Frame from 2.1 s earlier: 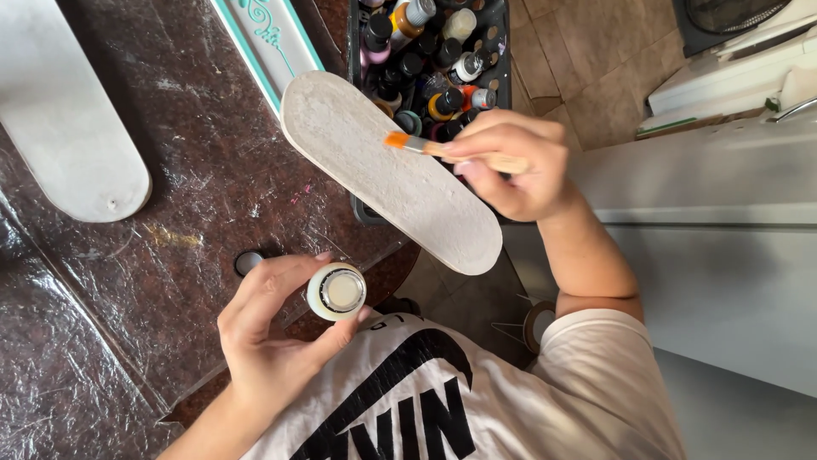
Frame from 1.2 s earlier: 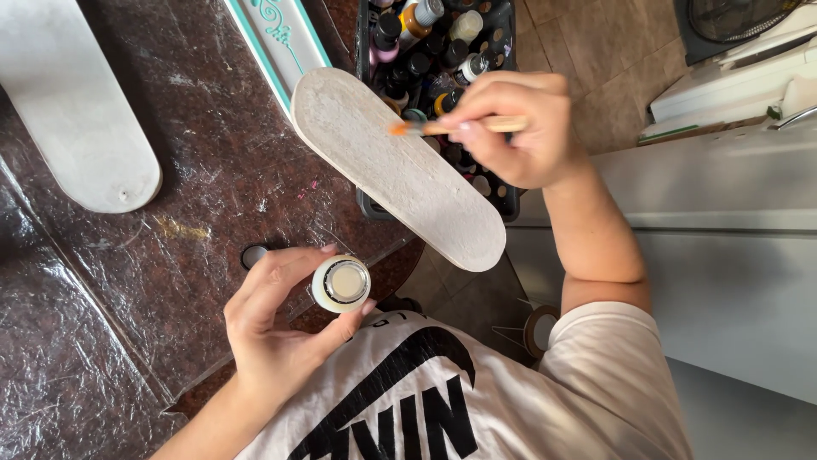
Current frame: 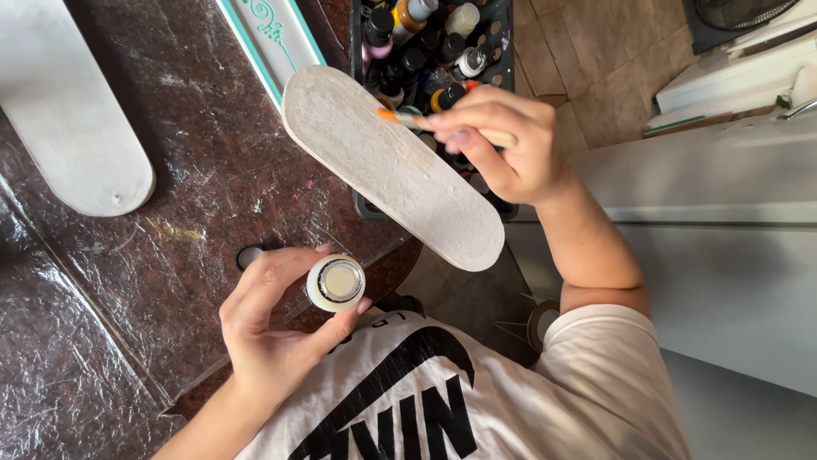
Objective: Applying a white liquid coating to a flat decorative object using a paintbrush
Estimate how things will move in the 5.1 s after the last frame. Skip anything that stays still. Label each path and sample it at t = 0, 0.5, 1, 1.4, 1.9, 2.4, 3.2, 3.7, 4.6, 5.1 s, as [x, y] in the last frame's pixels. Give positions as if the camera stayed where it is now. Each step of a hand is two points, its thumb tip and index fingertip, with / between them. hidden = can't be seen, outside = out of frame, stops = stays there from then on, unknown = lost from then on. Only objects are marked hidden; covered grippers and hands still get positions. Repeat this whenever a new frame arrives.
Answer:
wooden paintbrush with orange bristles: [446, 126] [494, 165] [522, 171] [529, 177] [447, 141] [478, 190] [462, 173] [498, 147] [439, 260] [449, 235]
small open bottle of white liquid: [336, 282] [335, 282] [334, 281] [335, 280] [334, 280] [334, 278] [337, 280] [337, 279] [350, 270] [346, 275]
left hand: [365, 298]/[330, 262] [363, 298]/[330, 261] [362, 299]/[330, 262] [363, 300]/[330, 261] [364, 298]/[329, 260] [364, 296]/[329, 259] [364, 298]/[331, 259] [365, 298]/[332, 259] [366, 282]/[340, 240] [367, 288]/[339, 246]
right hand: [457, 130]/[438, 125] [503, 147]/[480, 165] [530, 150]/[505, 167] [538, 155]/[511, 175] [443, 143]/[437, 146] [472, 187]/[465, 192] [465, 197]/[457, 177] [509, 132]/[485, 139] [440, 265]/[421, 254] [467, 221]/[446, 224]

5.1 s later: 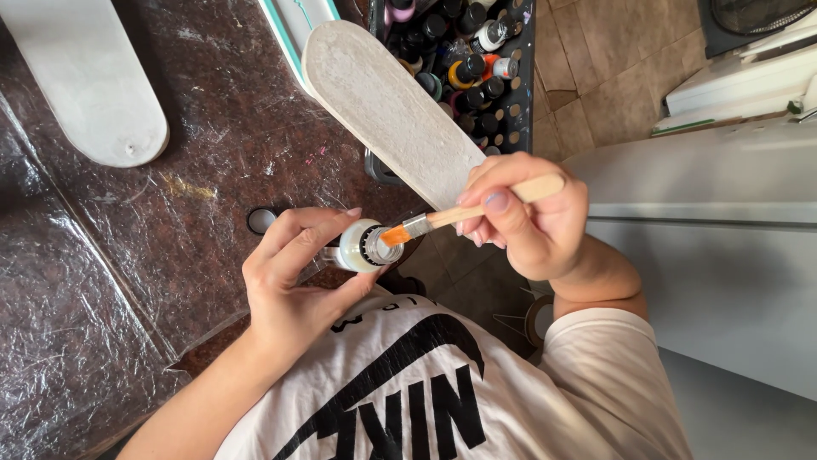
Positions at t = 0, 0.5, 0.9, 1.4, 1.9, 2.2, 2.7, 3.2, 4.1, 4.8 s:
wooden paintbrush with orange bristles: [472, 210] [539, 154] [519, 161] [485, 183] [480, 187] [494, 189] [478, 183] [540, 204] [564, 201] [463, 241]
right hand: [494, 195]/[469, 200] [567, 131]/[545, 142] [537, 143]/[518, 148] [494, 194]/[481, 185] [486, 192]/[473, 186] [502, 193]/[483, 186] [485, 186]/[468, 177] [537, 198]/[530, 202] [576, 198]/[567, 189] [461, 242]/[452, 235]

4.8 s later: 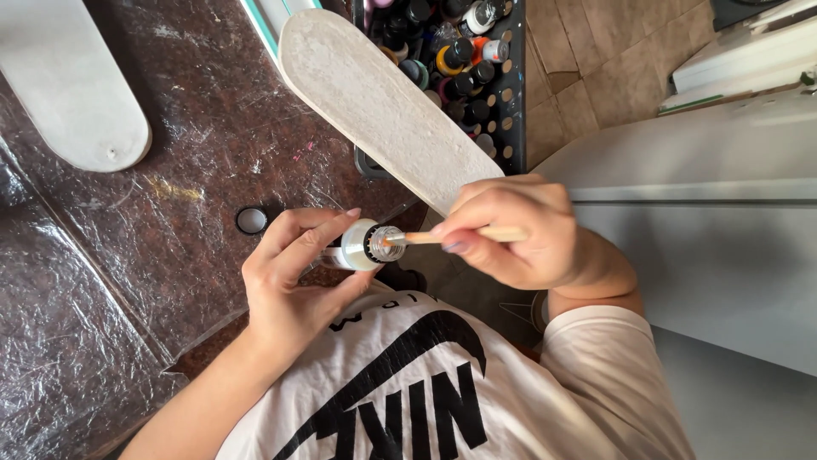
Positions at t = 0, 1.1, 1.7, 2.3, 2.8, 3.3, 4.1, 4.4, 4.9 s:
wooden paintbrush with orange bristles: [453, 236] [534, 178] [511, 146] [529, 177] [579, 205] [516, 138] [529, 151] [471, 162] [409, 109]
small open bottle of white liquid: [363, 244] [300, 282] [306, 288] [305, 285] [305, 283] [314, 281] [317, 280] stops
left hand: [377, 258]/[355, 214] [332, 294]/[292, 253] [340, 302]/[299, 261] [337, 298]/[297, 256] [338, 297]/[298, 255] [342, 294]/[308, 258] [343, 295]/[308, 255] [344, 299]/[308, 255] [347, 296]/[315, 256]
right hand: [451, 238]/[443, 230] [530, 187]/[521, 174] [501, 150]/[495, 142] [521, 165]/[520, 174] [579, 178]/[549, 198] [505, 145]/[493, 136] [506, 147]/[498, 154] [449, 154]/[464, 167] [378, 127]/[369, 107]

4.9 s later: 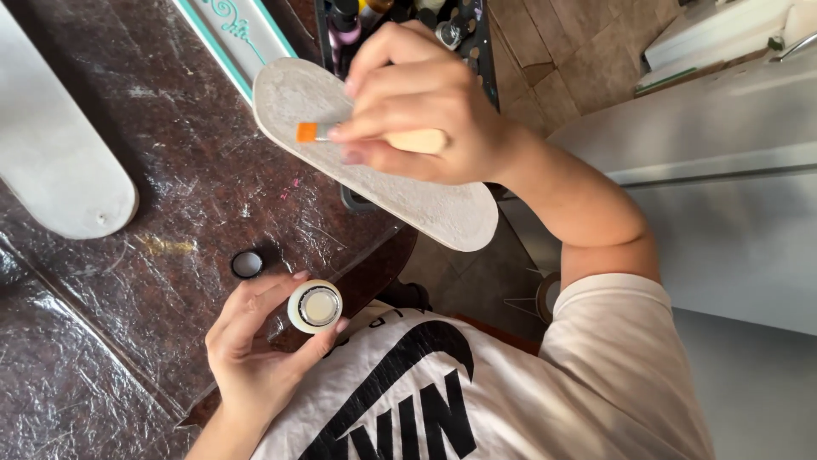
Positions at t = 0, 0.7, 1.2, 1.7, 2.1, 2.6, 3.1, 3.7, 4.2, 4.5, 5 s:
wooden paintbrush with orange bristles: [370, 135] [492, 203] [493, 253] [474, 248] [488, 207] [506, 201] [540, 198] [510, 193] [501, 183] [544, 215] [561, 226]
small open bottle of white liquid: [314, 307] [322, 302] [364, 281] [371, 283] [401, 271] [316, 299] [317, 306] [322, 305] stops
left hand: [341, 318]/[305, 284] [348, 315]/[311, 278] [382, 299]/[355, 258] [391, 298]/[365, 261] [428, 293]/[398, 248] [346, 309]/[306, 275] [346, 316]/[307, 280] [349, 316]/[313, 278] stops
right hand: [342, 156]/[333, 138] [477, 212]/[463, 202] [469, 271]/[466, 257] [448, 261]/[456, 251] [497, 183]/[488, 197] [507, 181]/[496, 193] [543, 179]/[530, 193] [513, 201]/[505, 194] [502, 189]/[496, 181] [540, 212]/[535, 212] [565, 217]/[557, 223]

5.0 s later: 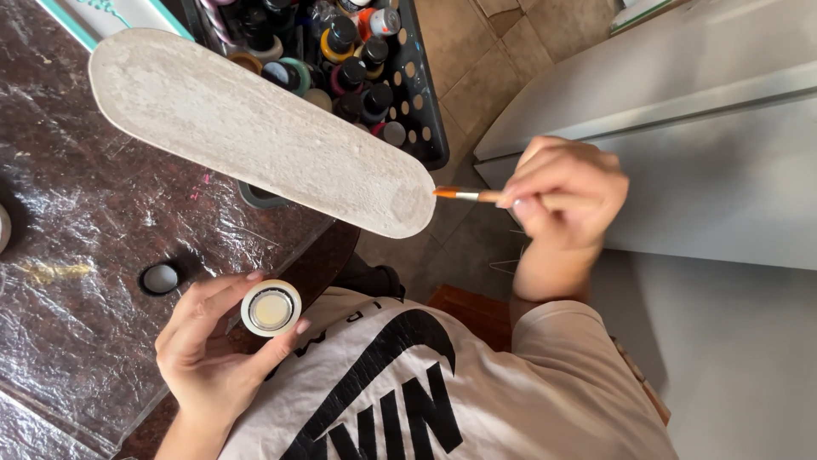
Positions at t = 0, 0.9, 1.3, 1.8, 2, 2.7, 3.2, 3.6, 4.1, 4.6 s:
wooden paintbrush with orange bristles: [513, 198] [478, 155] [473, 145] [499, 142] [507, 173] [510, 187] [509, 166] [500, 165] [474, 164] [490, 186]
small open bottle of white liquid: [271, 309] [272, 316] [275, 317] [285, 314] [288, 317] stops
left hand: [302, 319]/[257, 281] [306, 328]/[259, 288] [309, 331]/[263, 288] [319, 330]/[275, 286] [317, 333]/[277, 288] stops
right hand: [515, 188]/[510, 195] [495, 134]/[474, 144] [481, 126]/[466, 129] [497, 144]/[492, 138] [501, 171]/[497, 170] [512, 187]/[505, 188] [514, 162]/[506, 164] [506, 164]/[495, 165] [476, 167]/[466, 161] [494, 189]/[486, 184]

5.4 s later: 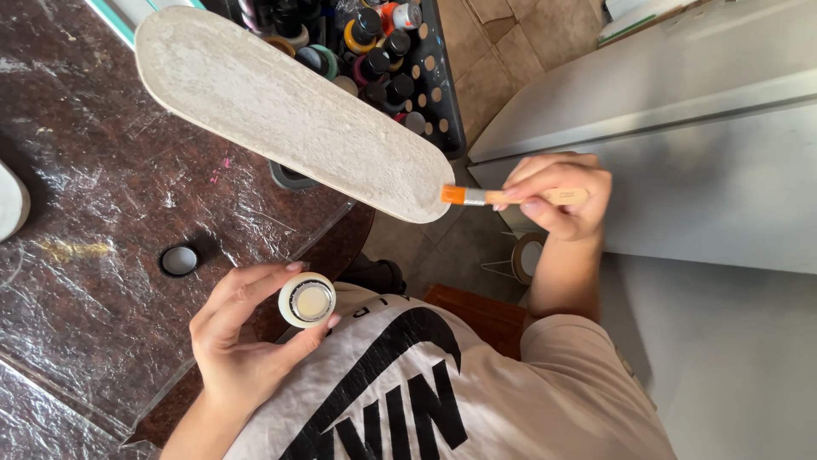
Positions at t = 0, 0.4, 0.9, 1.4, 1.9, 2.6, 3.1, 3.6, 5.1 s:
wooden paintbrush with orange bristles: [514, 197] [525, 199] [523, 205] [488, 189] [487, 217] [513, 226] [521, 228] [514, 232] [471, 183]
right hand: [521, 199]/[509, 192] [534, 199]/[520, 196] [530, 206]/[519, 205] [502, 198]/[487, 191] [509, 243]/[484, 220] [541, 246]/[510, 232] [550, 248]/[519, 236] [545, 252]/[515, 240] [488, 193]/[470, 182]

